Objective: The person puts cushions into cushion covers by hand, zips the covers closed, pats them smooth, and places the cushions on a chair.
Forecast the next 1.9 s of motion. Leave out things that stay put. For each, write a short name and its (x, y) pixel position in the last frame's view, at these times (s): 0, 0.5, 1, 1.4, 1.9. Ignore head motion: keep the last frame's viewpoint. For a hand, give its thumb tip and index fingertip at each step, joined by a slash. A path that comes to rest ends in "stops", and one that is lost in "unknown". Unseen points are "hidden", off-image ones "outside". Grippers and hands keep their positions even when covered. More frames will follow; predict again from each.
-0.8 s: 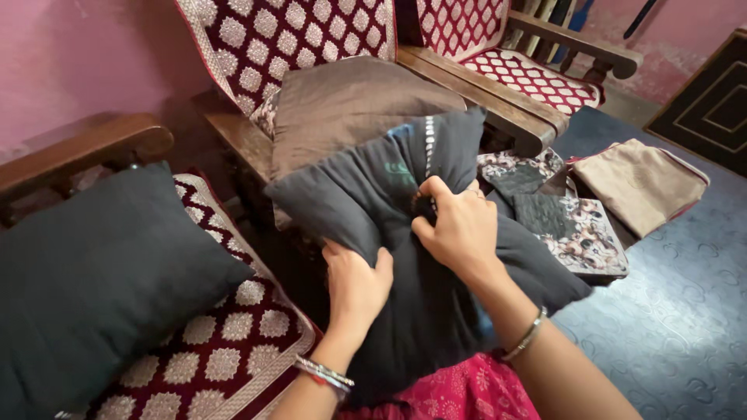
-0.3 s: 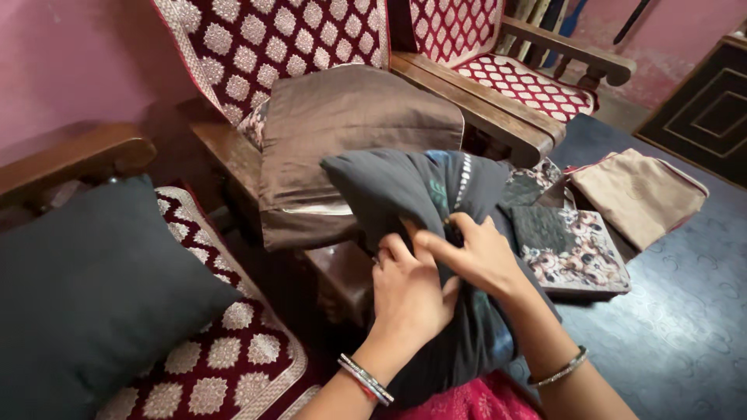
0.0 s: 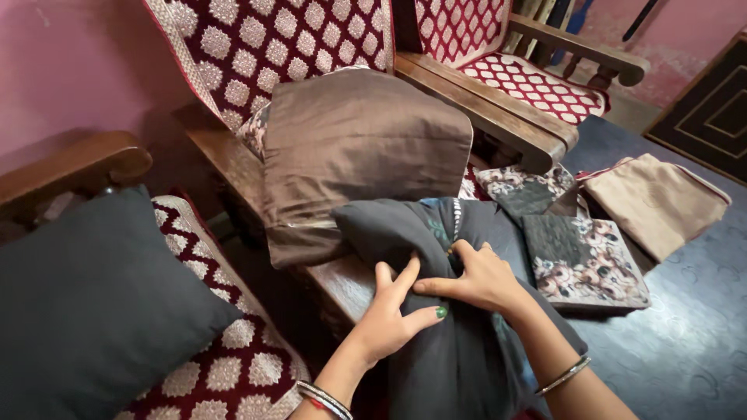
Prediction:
dark grey cushion with blue, green and white print: (455, 297) (466, 279) (475, 275) (409, 271) (444, 255)
brown cushion cover: (362, 152) (359, 140) (365, 138) (373, 118) (361, 111)
left hand: (444, 320)/(416, 249) (352, 213)/(354, 216) (353, 178)/(353, 178) (375, 125)/(361, 118) (325, 147)/(336, 127)
right hand: (424, 289)/(456, 254) (457, 259)/(468, 246) (485, 286)/(490, 255) (449, 301)/(438, 261) (450, 261)/(455, 224)

